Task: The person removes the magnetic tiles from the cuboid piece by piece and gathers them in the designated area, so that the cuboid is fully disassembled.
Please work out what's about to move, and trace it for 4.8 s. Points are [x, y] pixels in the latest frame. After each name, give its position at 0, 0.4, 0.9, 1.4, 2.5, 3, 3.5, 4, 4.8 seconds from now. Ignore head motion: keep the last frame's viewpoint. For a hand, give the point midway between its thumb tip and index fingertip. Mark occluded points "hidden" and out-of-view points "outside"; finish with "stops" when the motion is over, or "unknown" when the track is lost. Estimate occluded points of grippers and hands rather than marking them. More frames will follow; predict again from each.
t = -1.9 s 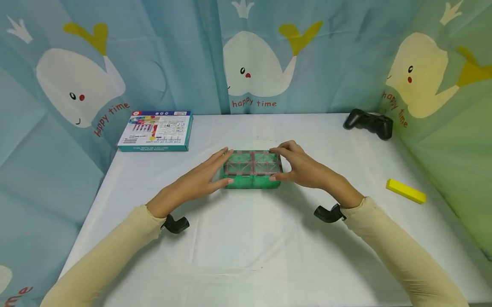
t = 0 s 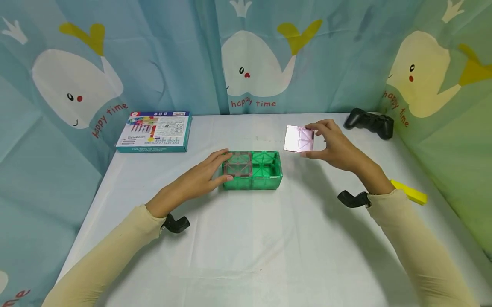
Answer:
pink square magnetic tile: [299, 139] [326, 141] [338, 137] stops
pink square magnetic tile: [238, 164] [238, 164] [238, 164] [238, 164] [237, 164] [238, 164] [238, 164] [264, 134] [313, 137]
right hand: [313, 143] [340, 141] [355, 141] [357, 139] [252, 165] [251, 166] [251, 166] [279, 136] [327, 138]

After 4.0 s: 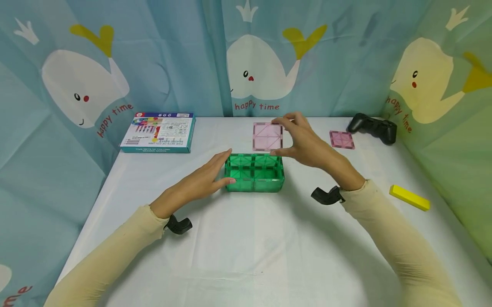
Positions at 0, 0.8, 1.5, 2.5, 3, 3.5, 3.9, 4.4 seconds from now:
pink square magnetic tile: [268, 136] [316, 140] stops
right hand: [282, 139] [329, 142] [320, 139] [288, 162] stops

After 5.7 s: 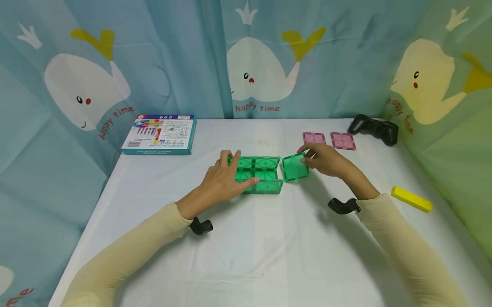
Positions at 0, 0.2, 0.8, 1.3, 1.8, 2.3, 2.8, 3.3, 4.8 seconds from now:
green square magnetic tile: [294, 167] [298, 152] [289, 139] stops
green square magnetic tile: [268, 187] [268, 187] [268, 187] [268, 187] [268, 187] [268, 187] [267, 189] [279, 182] [291, 165]
left hand: [257, 164] [257, 164] [251, 167] [250, 166] [244, 166] unknown
right hand: [308, 157] [312, 143] [304, 132] [302, 134] [304, 137] [286, 184] [285, 189] [297, 178] [304, 154]

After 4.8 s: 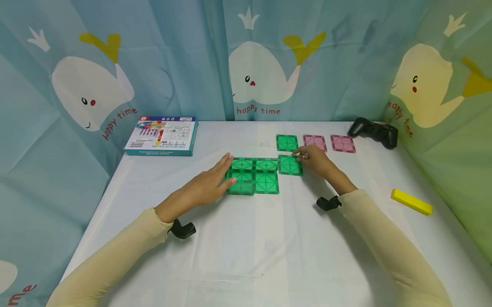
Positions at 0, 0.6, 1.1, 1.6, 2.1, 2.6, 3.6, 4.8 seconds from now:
green square magnetic tile: [266, 165] [266, 164] [266, 164] [265, 166] [295, 141] [322, 158] [320, 166] [320, 166]
right hand: [304, 156] [284, 163] [282, 164] [283, 163] [314, 138] [340, 149] [330, 154] [282, 182]

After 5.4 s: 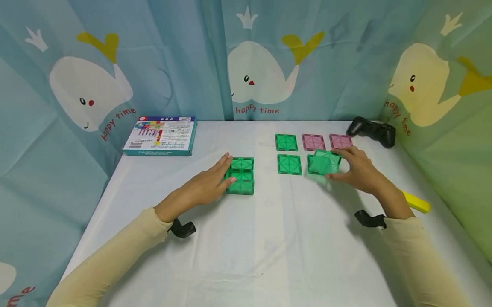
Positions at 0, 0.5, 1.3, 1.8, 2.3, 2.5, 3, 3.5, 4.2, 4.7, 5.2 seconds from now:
green square magnetic tile: [326, 164] [349, 168] stops
green square magnetic tile: [240, 188] [240, 188] [240, 188] [239, 187] [238, 191] [240, 191] [268, 187] [293, 190] [292, 193] stops
right hand: [338, 164] [363, 169] [292, 173] [257, 188] [255, 193] [255, 195] [283, 183] [307, 180] [306, 183] [269, 168] [259, 164]

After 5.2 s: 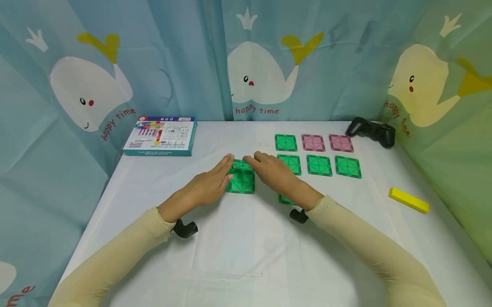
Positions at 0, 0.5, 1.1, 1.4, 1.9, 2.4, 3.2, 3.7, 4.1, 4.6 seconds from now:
green square magnetic tile: [242, 165] [248, 157] [299, 157] [323, 172] [328, 192] stops
green square magnetic tile: [242, 182] [242, 182] [242, 182] [242, 182] [242, 182] [242, 182] [241, 182] [244, 183] [270, 180] [338, 184]
right hand: [259, 165] [265, 158] [317, 148] [341, 163] [345, 183] [340, 182] [255, 187] [257, 182] [283, 178] [347, 185]

